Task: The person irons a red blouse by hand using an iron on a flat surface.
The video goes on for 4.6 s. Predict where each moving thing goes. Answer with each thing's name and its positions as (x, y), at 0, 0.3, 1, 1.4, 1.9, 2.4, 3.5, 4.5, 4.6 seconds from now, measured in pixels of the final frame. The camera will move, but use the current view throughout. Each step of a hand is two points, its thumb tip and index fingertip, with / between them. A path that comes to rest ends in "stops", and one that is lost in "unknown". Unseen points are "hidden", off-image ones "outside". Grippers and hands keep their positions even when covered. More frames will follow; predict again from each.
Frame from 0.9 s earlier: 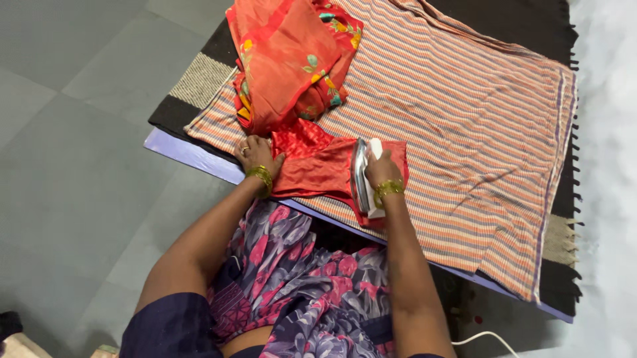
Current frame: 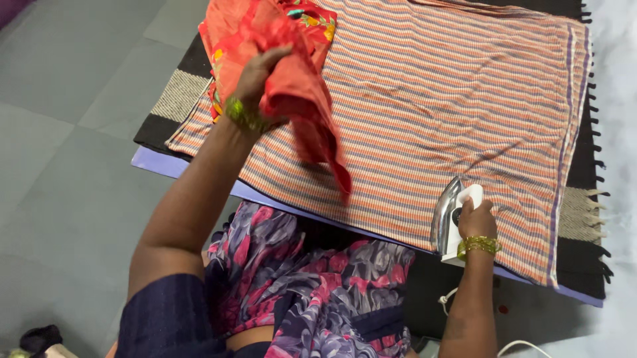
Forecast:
red blouse: (299, 104) (333, 111) (363, 167) (352, 158) (346, 149) stops
white and silver clothes iron: (456, 219) (458, 219) (441, 225) (345, 166) (333, 175) (353, 148) (349, 154) (330, 149) (350, 153)
left hand: (287, 50)/(300, 54) (379, 59)/(375, 63) (319, 170)/(309, 140) (302, 150)/(297, 148) (302, 143)/(299, 125) (309, 151)/(301, 129) (303, 151)/(295, 129) (296, 149)/(293, 130) (297, 149)/(294, 131)
right hand: (468, 200)/(484, 207) (469, 199)/(484, 206) (451, 199)/(466, 205) (347, 143)/(361, 146) (333, 153)/(347, 156) (352, 132)/(367, 131) (348, 139)/(358, 126) (328, 125)/(347, 122) (342, 127)/(362, 122)

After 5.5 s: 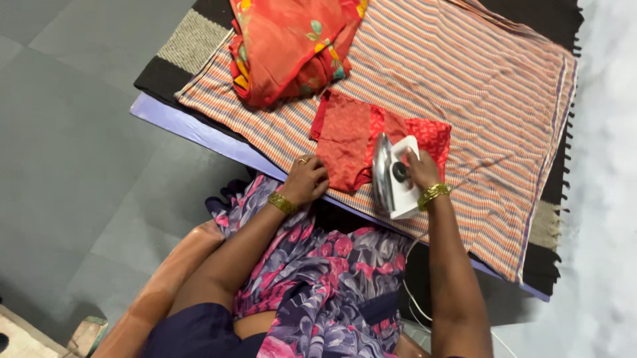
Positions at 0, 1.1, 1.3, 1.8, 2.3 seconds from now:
white and silver clothes iron: (396, 176) (340, 152) (354, 174) (419, 149) (423, 151)
left hand: (328, 181)/(326, 174) (343, 167)/(332, 136) (343, 167)/(335, 137) (354, 145)/(344, 118) (350, 154)/(346, 124)
right hand: (407, 147)/(407, 160) (339, 129)/(357, 129) (354, 155)/(372, 153) (429, 124)/(437, 134) (433, 133)/(442, 134)

